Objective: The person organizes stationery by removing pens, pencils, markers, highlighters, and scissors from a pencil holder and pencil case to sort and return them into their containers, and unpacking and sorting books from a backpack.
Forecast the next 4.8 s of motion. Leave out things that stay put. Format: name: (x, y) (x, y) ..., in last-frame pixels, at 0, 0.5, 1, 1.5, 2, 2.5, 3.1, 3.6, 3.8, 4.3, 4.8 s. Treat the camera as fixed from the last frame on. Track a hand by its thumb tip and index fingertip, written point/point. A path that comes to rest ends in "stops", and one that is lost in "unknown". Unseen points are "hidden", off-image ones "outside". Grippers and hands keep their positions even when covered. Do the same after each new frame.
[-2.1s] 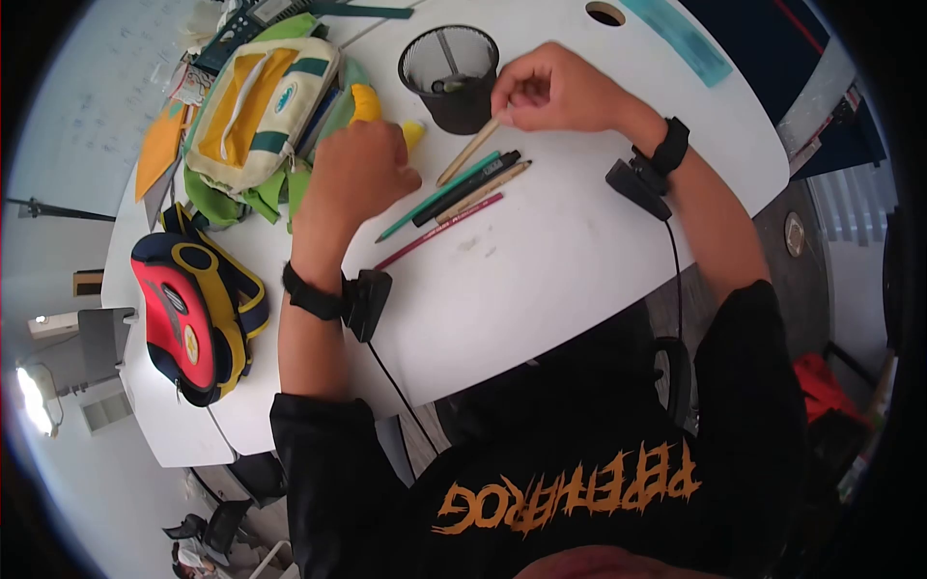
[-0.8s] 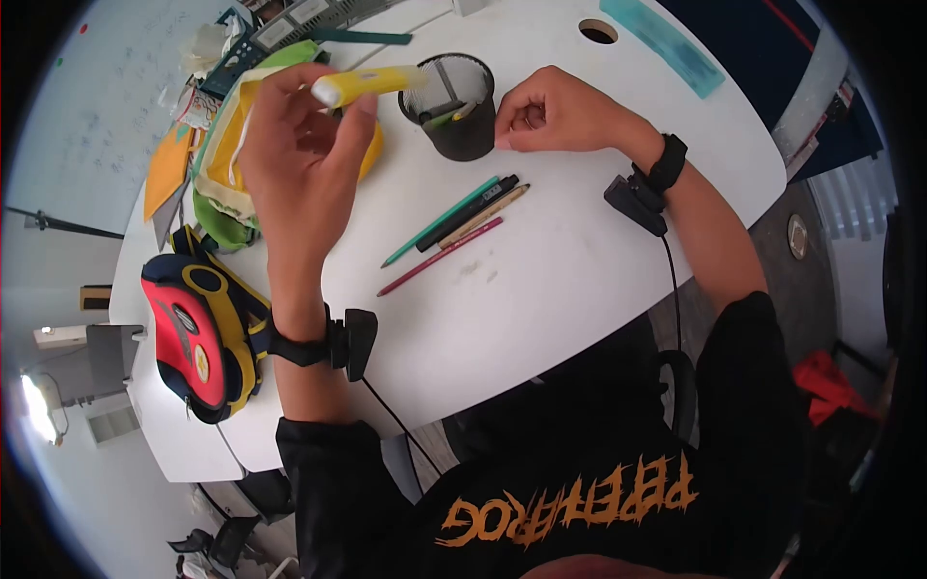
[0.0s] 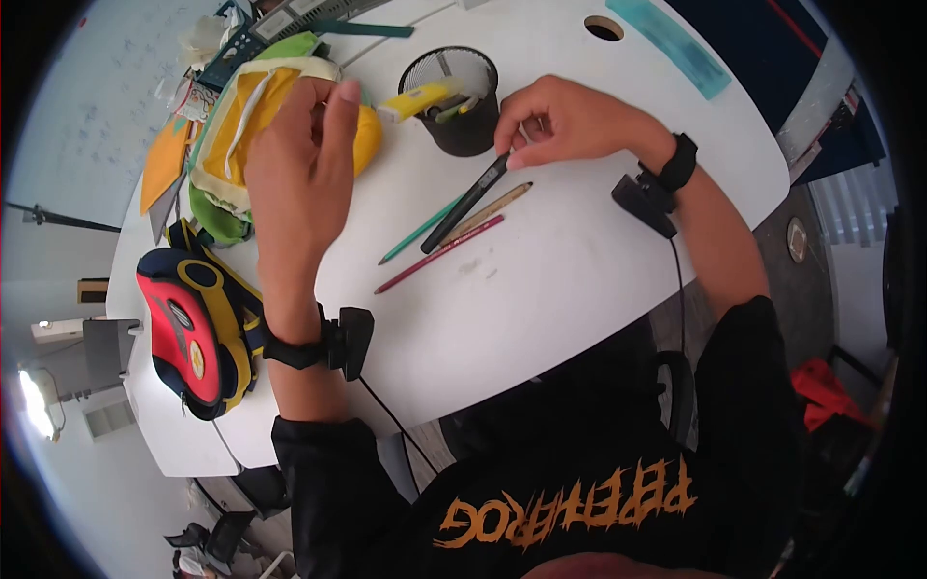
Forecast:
black marker: (465, 204) (490, 25) (481, 81) hidden hidden hidden hidden hidden hidden hidden hidden
green pencil: (432, 223) (432, 223) (464, 194) (441, 141) (366, 93) hidden hidden hidden hidden hidden hidden
tan wooden pen: (487, 213) (487, 213) (487, 213) (487, 213) (487, 213) (483, 221) (489, 137) (522, 47) (477, 87) stops
dark red pencil: (440, 252) (440, 252) (440, 252) (440, 252) (440, 252) (440, 252) (440, 252) (440, 252) (482, 251) (489, 234) (327, 98)
left hand: (360, 90)/(342, 111) (442, 210)/(435, 204) (444, 208)/(436, 201) (443, 215)/(430, 196) (396, 103)/(374, 85) (412, 104)/(397, 91) (418, 134)/(404, 164) (478, 240)/(471, 216) (472, 250)/(466, 229) (483, 238)/(480, 228) (333, 99)/(282, 85)
right hand: (517, 168)/(510, 154) (594, 11)/(574, 7) (528, 71)/(509, 46) (508, 97)/(490, 79) (506, 100)/(530, 102) (529, 196)/(525, 177) (555, 107)/(539, 97) (561, 32)/(555, 17) (532, 67)/(514, 27) (525, 44)/(510, 35) (512, 54)/(502, 51)

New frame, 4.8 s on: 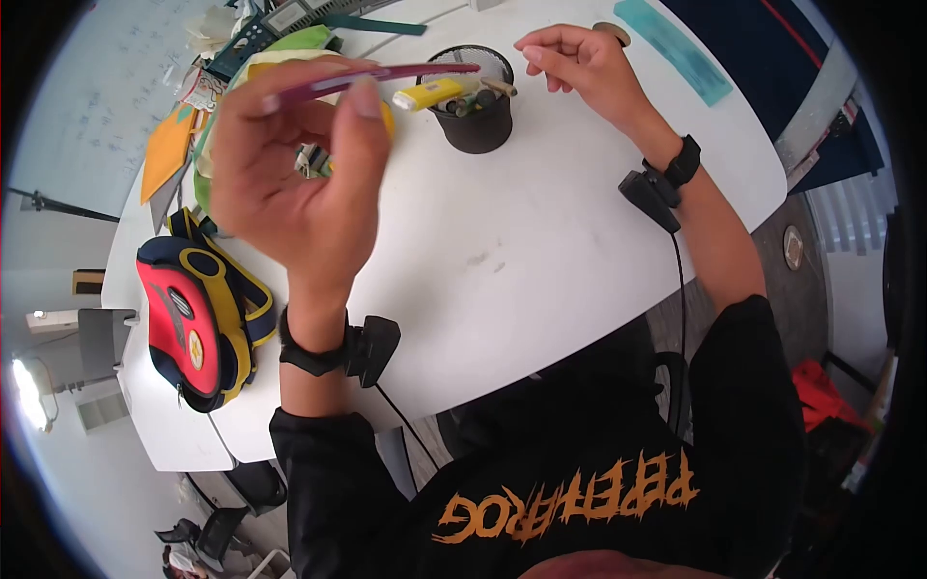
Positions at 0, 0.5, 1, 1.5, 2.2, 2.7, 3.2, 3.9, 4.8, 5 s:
yellow highlighter: (430, 93) (430, 93) (440, 85) (442, 87) (469, 71) hidden hidden hidden hidden outside
tan wooden pen: (500, 87) (500, 87) (500, 87) (500, 87) (532, 66) hidden hidden hidden hidden hidden
dark red pencil: (377, 75) (446, 91) hidden hidden hidden hidden hidden hidden hidden hidden
black mesh pencil holder: (472, 100) (472, 100) (472, 100) (470, 98) (500, 84) (564, 2) stops
green and cream backpack: (282, 55) (282, 55) (282, 55) (282, 55) (282, 55) (282, 55) (252, 131) (259, 121) (270, 125) (270, 125)
left hand: (370, 82)/(320, 64) (433, 103)/(419, 87) (417, 105)/(412, 86) (418, 107)/(409, 90) (443, 120)/(427, 90) (398, 130)/(370, 106) (360, 119)/(333, 100) (328, 131)/(312, 93) (386, 132)/(365, 102) (386, 134)/(369, 102)
right hand: (528, 55)/(517, 51) (523, 63)/(514, 60) (518, 81)/(509, 68) (516, 112)/(498, 60) (508, 122)/(502, 47) (564, 34)/(591, 7) (555, 42)/(568, 8) (549, 46)/(556, 13) (591, 28)/(594, 16) (631, 17)/(635, 6)

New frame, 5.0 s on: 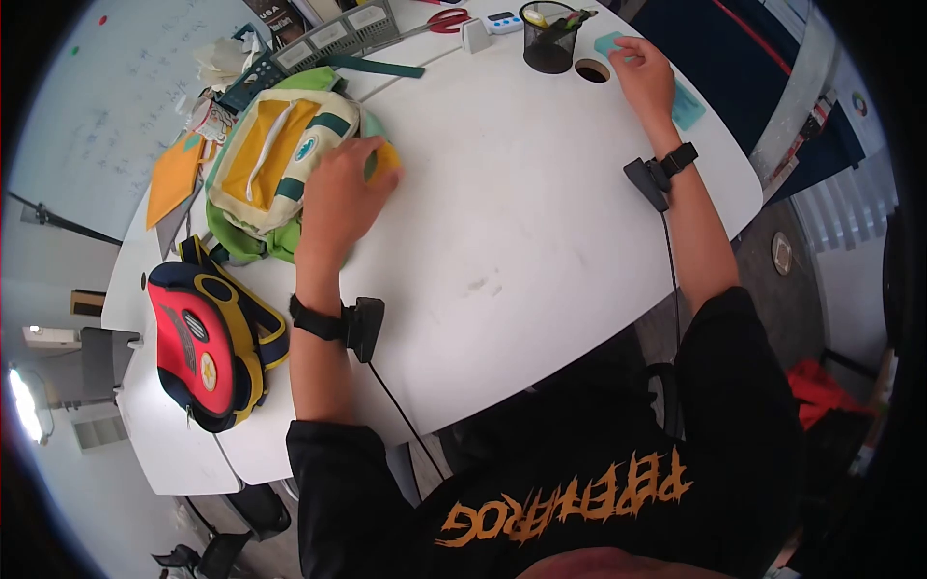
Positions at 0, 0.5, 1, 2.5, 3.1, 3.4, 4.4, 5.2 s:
translucent teal pencil case: (675, 96) (639, 69) (643, 43) (510, 166) (474, 145) (471, 142) (482, 136) (480, 136)
clear pen with black cap: hidden hidden hidden (503, 153) (474, 132) (469, 125) hidden hidden
clear pen with beige grip: hidden hidden hidden (528, 167) (492, 146) (493, 143) hidden hidden
left hand: (394, 173)/(378, 143) (400, 173)/(387, 143) (412, 170)/(398, 139) (472, 185)/(435, 149) (451, 178)/(409, 130) (453, 178)/(407, 125) (452, 176)/(404, 128) (432, 156)/(413, 140)
right hand: (609, 53)/(613, 42) (633, 80)/(649, 54) (636, 18)/(655, 1) (537, 119)/(500, 104) (499, 152)/(495, 122) (500, 167)/(491, 121) (507, 153)/(518, 124) (502, 132)/(516, 154)

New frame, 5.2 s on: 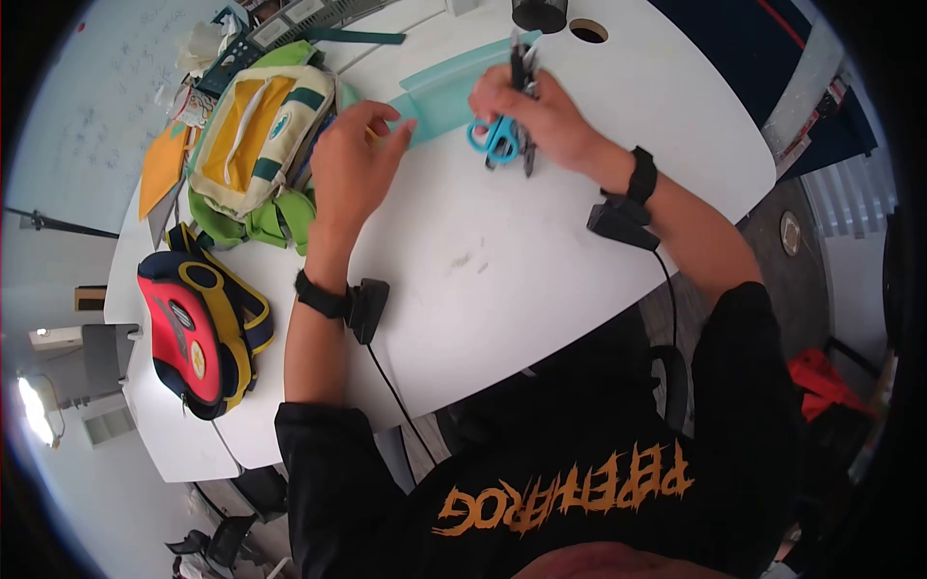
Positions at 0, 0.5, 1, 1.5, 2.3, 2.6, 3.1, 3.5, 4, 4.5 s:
blue-handled scissors: (497, 139) (471, 163) (413, 176) (395, 175) (439, 168) (458, 151) (480, 99) (476, 109) (463, 121) (463, 121)
clear pen with black cap: hidden hidden (461, 143) (464, 131) (470, 140) (468, 143) (465, 148) (469, 153) (460, 155) (442, 115)
retractable pen with gray grip: (527, 123) (505, 168) (463, 180) (488, 200) stops
left hand: (407, 125)/(386, 109) (487, 192)/(453, 163) (418, 200)/(394, 170) (398, 199)/(377, 167) (438, 192)/(414, 158) (458, 175)/(427, 140) (444, 175)/(441, 134) (441, 181)/(435, 155) (429, 179)/(422, 169) (411, 154)/(404, 139)
right hand: (478, 94)/(497, 118) (466, 114)/(467, 131) (466, 99)/(458, 115) (476, 119)/(476, 117) (490, 152)/(476, 129) (490, 150)/(479, 133) (503, 98)/(504, 86) (501, 110)/(498, 93) (491, 141)/(496, 130) (494, 109)/(509, 103)

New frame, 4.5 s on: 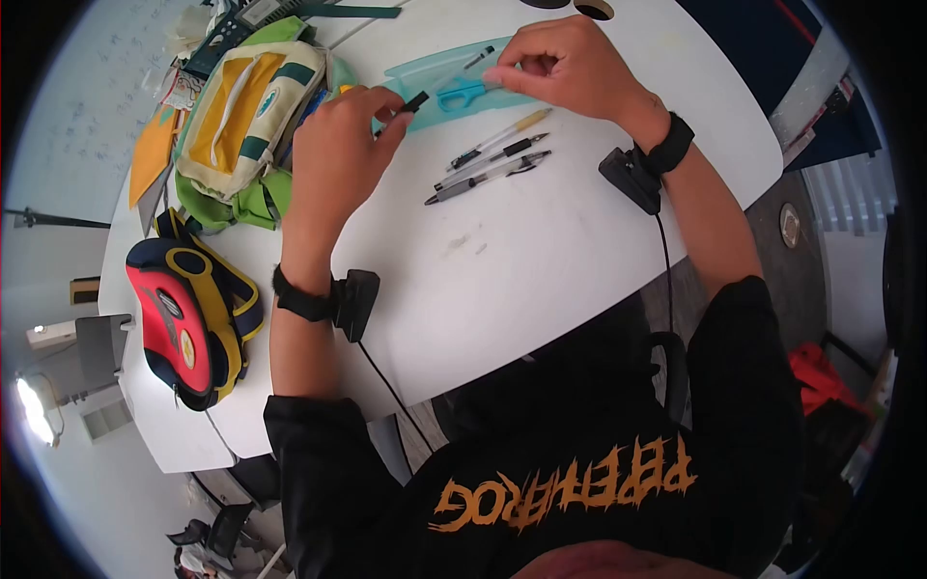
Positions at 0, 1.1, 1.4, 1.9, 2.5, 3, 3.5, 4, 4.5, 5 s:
clear pen with black cap: (439, 87) (472, 84) (469, 82) (471, 87) (466, 92) stops
clear pen with beige grip: (500, 138) (494, 142) (487, 135) (474, 63) (477, 82) stops
clear pen with black grip: (491, 161) (491, 161) (491, 161) (491, 161) (491, 161) (491, 161) (487, 165) (472, 68) (471, 75) (466, 77)
left hand: (405, 127)/(398, 112) (425, 130)/(429, 95) (416, 129)/(433, 100) (418, 126)/(432, 105) (424, 127)/(416, 96) (435, 127)/(428, 100) (446, 151)/(441, 143) (401, 106)/(408, 89) (420, 119)/(417, 99) (455, 193)/(447, 174)
right hand: (496, 81)/(511, 75) (529, 129)/(523, 117) (521, 123)/(519, 116) (506, 62)/(503, 50) (506, 83)/(505, 78) (504, 70)/(503, 60) (529, 160)/(524, 148) (517, 73)/(514, 66) (507, 73)/(506, 65) (528, 170)/(535, 151)

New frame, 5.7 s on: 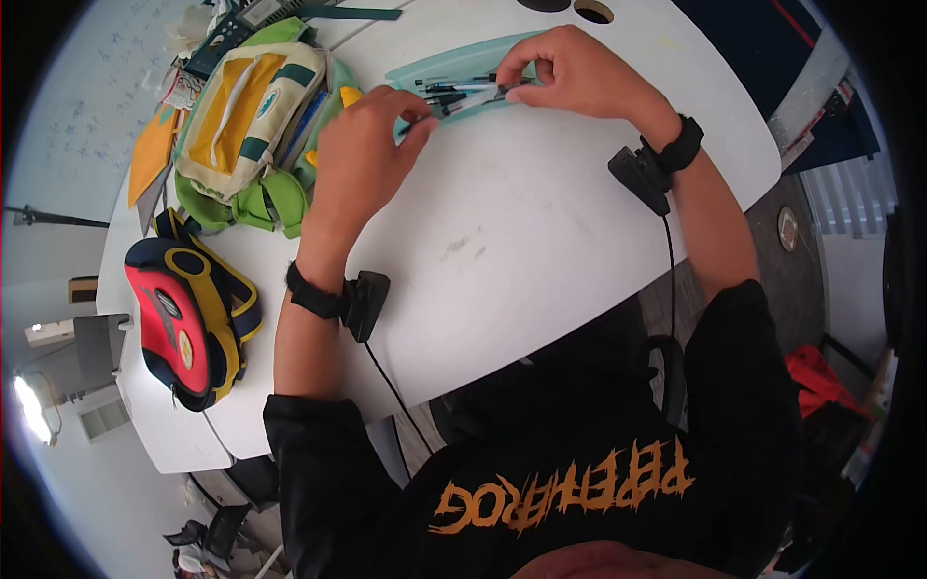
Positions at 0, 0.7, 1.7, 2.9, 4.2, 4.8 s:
translucent teal pencil case: (462, 84) (462, 84) (462, 84) (462, 84) (454, 89) (584, 46)
retractable pen with gray grip: (468, 103) (472, 72) (464, 71) (467, 67) hidden hidden
left hand: (430, 127)/(422, 113) (432, 129)/(429, 94) (438, 136)/(428, 84) (418, 97)/(403, 66) (438, 127)/(430, 112) (432, 135)/(421, 108)
right hand: (516, 97)/(509, 85) (518, 62)/(510, 54) (514, 74)/(496, 72) (521, 18)/(529, 21) (492, 96)/(488, 77) (638, 73)/(615, 24)

